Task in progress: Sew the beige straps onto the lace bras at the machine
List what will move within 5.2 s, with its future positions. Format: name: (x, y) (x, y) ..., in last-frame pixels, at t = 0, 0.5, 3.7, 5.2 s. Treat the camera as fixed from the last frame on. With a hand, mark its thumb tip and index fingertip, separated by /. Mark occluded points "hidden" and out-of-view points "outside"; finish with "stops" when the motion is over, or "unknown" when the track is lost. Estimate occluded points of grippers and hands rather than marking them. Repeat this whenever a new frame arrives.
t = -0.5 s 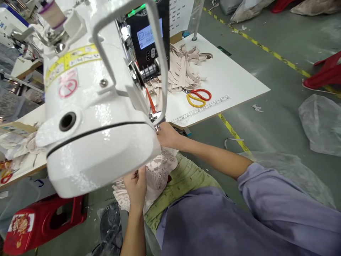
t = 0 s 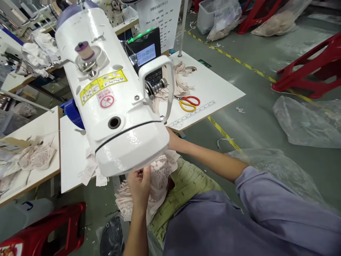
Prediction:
beige lace bra: (161, 171) (173, 179) (203, 176) (185, 174)
left hand: (147, 164)/(147, 169) (170, 174)/(166, 176) unknown
right hand: (152, 139)/(148, 137) (157, 144)/(162, 144) (181, 193)/(183, 191) (177, 191)/(174, 194)

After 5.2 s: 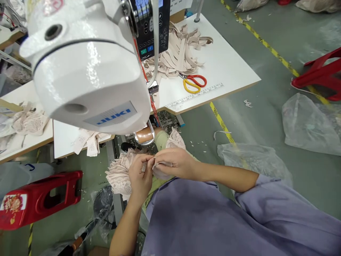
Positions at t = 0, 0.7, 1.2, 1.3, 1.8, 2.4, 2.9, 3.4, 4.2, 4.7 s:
beige lace bra: (169, 151) (163, 161) (163, 160) (163, 160) (161, 159) (149, 151) (146, 152) (155, 149) (158, 143) (159, 142)
left hand: (152, 159)/(153, 159) (153, 160)/(156, 157) (153, 159)/(155, 157) (153, 158)/(155, 154) (148, 149)/(149, 149) (136, 148)/(145, 136) (133, 145)/(144, 140) (143, 144)/(145, 136) stops
right hand: (158, 164)/(155, 167) (156, 147)/(156, 151) (161, 154)/(159, 158) (161, 155)/(159, 158) (154, 144)/(154, 146) (149, 134)/(156, 136) (150, 137)/(146, 133) (154, 133)/(146, 128) (149, 125)/(140, 123) (151, 125)/(143, 125)

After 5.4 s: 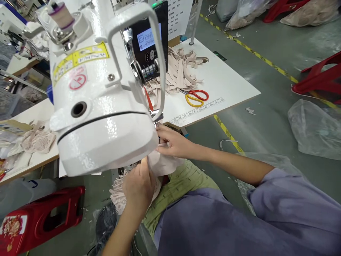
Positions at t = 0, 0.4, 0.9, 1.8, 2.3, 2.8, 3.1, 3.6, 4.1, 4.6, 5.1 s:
beige lace bra: (162, 165) (157, 166) (150, 205) (165, 191) (172, 182) (172, 183) (170, 187) (166, 190) (165, 191) (165, 189) (163, 188)
red and yellow scissors: (194, 97) (194, 97) (194, 97) (194, 97) (194, 97) (199, 101) (198, 178) (177, 181) (177, 185) (183, 184) (185, 111)
left hand: (147, 167)/(146, 156) (149, 171)/(147, 166) (138, 194)/(138, 203) (146, 181)/(150, 179) (151, 171)/(153, 178) (155, 175)/(158, 176) (152, 175)/(156, 177) (153, 178)/(159, 182) (154, 175)/(157, 179) (150, 175)/(154, 178) (146, 176)/(150, 171)
right hand: (159, 147)/(150, 140) (164, 157)/(168, 160) (143, 177)/(142, 177) (150, 179)/(146, 173) (172, 146)/(168, 143) (203, 109)/(204, 103) (205, 184)/(197, 170) (180, 185)/(173, 176) (180, 190)/(174, 177) (186, 183)/(178, 174) (190, 118)/(187, 114)

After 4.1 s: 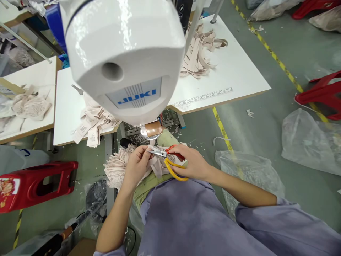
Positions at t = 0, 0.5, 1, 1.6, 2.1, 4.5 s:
beige lace bra: (159, 164) (158, 163) (157, 162) (177, 160) (167, 136) (163, 138)
red and yellow scissors: (170, 159) (177, 158) (191, 91) (197, 87) stops
left hand: (150, 148)/(152, 153) (146, 148)/(149, 152) (142, 149)/(145, 146) (162, 142)/(164, 154) (150, 137)/(150, 130) (143, 136)/(146, 135)
right hand: (172, 166)/(168, 154) (179, 161)/(173, 152) (194, 100)/(192, 97) (169, 133)/(169, 135) (154, 113)/(155, 113) (158, 116)/(156, 110)

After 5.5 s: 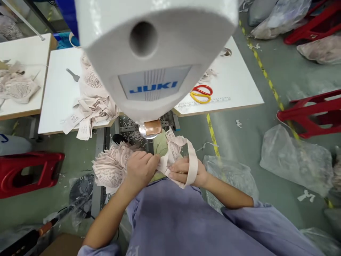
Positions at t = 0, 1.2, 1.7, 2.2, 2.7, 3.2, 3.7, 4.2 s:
beige lace bra: (169, 155) (159, 149) (178, 169) (170, 172) (165, 174) (166, 178) (166, 171) (166, 174)
beige strap: hidden hidden hidden (194, 62) (181, 143) (169, 141) (177, 143) (166, 146)
left hand: (156, 157)/(157, 159) (145, 143)/(139, 141) (175, 151)/(174, 153) (160, 146)/(161, 147) (158, 154)/(158, 158) (160, 154)/(156, 163) (160, 152)/(154, 165) (160, 155)/(160, 162)
right hand: (169, 175)/(169, 179) (183, 140)/(189, 145) (202, 72)/(200, 77) (197, 54)/(198, 59) (176, 153)/(176, 152) (172, 152)/(164, 157) (176, 142)/(169, 140) (167, 152)/(162, 157)

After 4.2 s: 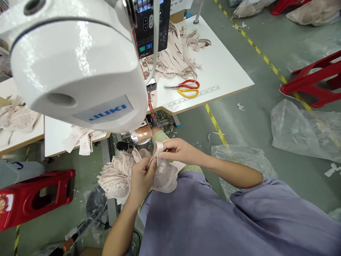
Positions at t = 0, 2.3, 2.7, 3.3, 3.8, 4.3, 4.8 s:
beige lace bra: (163, 176) (152, 160) (152, 159) (153, 154) (154, 143) (155, 143) (157, 137)
beige strap: (159, 149) hidden hidden hidden (136, 133) (136, 133) hidden
left hand: (155, 159)/(157, 165) (140, 136)/(143, 134) (140, 134)/(143, 133) (139, 137)/(142, 134) (136, 143)/(139, 140) (140, 146)/(142, 140) (152, 144)/(142, 131)

